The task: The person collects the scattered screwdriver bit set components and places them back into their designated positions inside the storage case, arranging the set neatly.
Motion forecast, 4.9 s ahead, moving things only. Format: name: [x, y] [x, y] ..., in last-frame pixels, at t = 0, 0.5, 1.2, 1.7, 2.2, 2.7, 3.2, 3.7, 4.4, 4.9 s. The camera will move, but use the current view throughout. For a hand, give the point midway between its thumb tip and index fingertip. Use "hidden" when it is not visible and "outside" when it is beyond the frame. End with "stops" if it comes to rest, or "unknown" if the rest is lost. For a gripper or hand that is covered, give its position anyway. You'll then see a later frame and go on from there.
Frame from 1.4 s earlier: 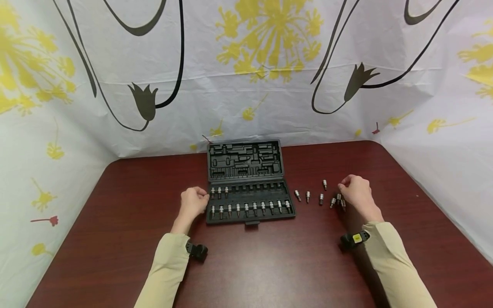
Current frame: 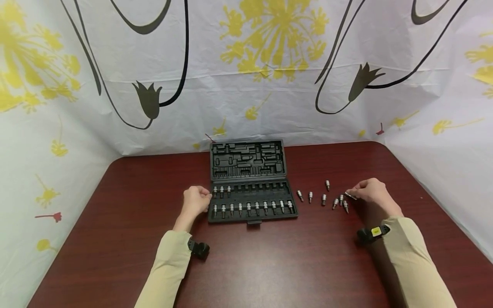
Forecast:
long silver bit socket: [350, 196] [349, 197] [347, 194] [337, 188] [323, 186] [309, 184] [294, 185] [276, 184] [257, 184] [243, 187]
right hand: [356, 194] [356, 196] [353, 192] [344, 187] [331, 185] [316, 183] [301, 182] [285, 183] [264, 183] [251, 184]

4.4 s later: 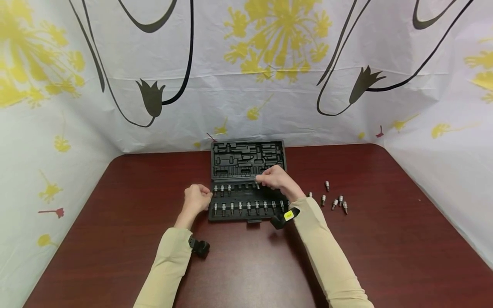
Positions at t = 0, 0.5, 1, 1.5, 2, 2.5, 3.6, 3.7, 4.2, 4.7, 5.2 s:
long silver bit socket: [257, 184] [244, 186] [236, 188] stops
right hand: [264, 182] [252, 183] [243, 183] [239, 185] [243, 188] [248, 185] [287, 176] [288, 176] [304, 176] [321, 177] [332, 180]

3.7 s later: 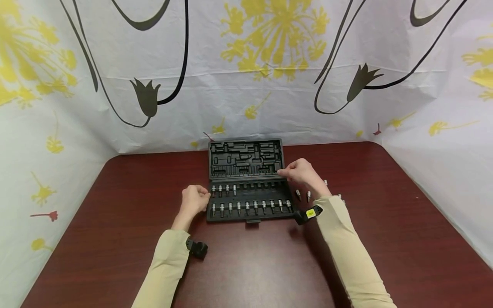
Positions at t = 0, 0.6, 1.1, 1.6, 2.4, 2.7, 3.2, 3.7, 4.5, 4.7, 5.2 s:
short silver bit socket: [326, 183] [326, 183] [326, 183] [326, 183] [325, 185] [324, 185] [321, 183] [312, 178] [288, 178] [284, 179] [270, 180]
right hand: [286, 176] [302, 175] [319, 176] [331, 179] [333, 184] [331, 184] [327, 180] [320, 176] [298, 175] [292, 175] [277, 177]

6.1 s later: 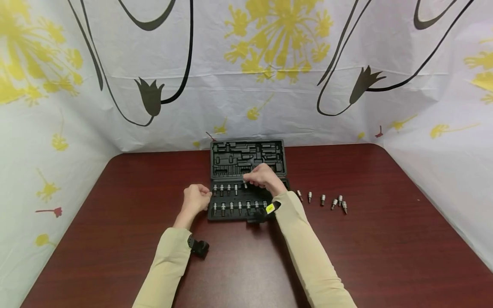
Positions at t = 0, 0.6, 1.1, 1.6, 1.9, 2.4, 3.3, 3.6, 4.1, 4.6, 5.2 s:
right hand: [252, 180] [246, 183] [248, 185] [250, 186] [250, 186] [260, 180] [275, 177] [284, 179] [301, 181] [321, 184] [343, 193]

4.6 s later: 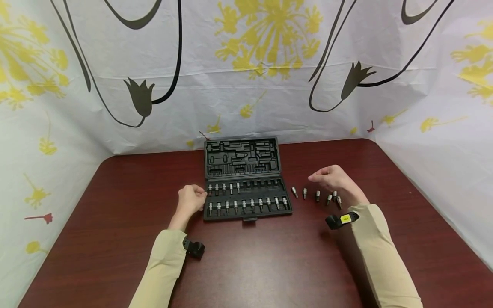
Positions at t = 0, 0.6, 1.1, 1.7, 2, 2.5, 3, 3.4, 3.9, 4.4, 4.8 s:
silver bit socket: [339, 202] [339, 202] [339, 202] [338, 202] [341, 204] [336, 197] [323, 188] [312, 184] [297, 181] [283, 179] [274, 179]
right hand: [316, 180] [337, 189] [346, 198] [349, 200] [350, 200] [348, 195] [334, 188] [324, 183] [307, 179] [292, 177] [282, 176]

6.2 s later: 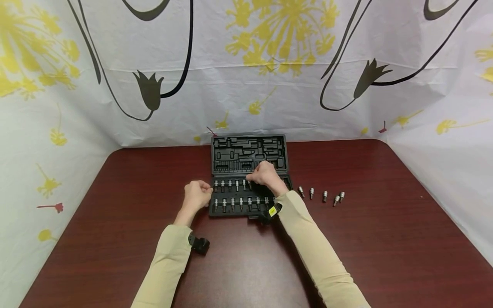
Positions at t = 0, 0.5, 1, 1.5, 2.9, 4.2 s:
right hand: [256, 178] [256, 181] [258, 180] [258, 179] [258, 181] [291, 180]

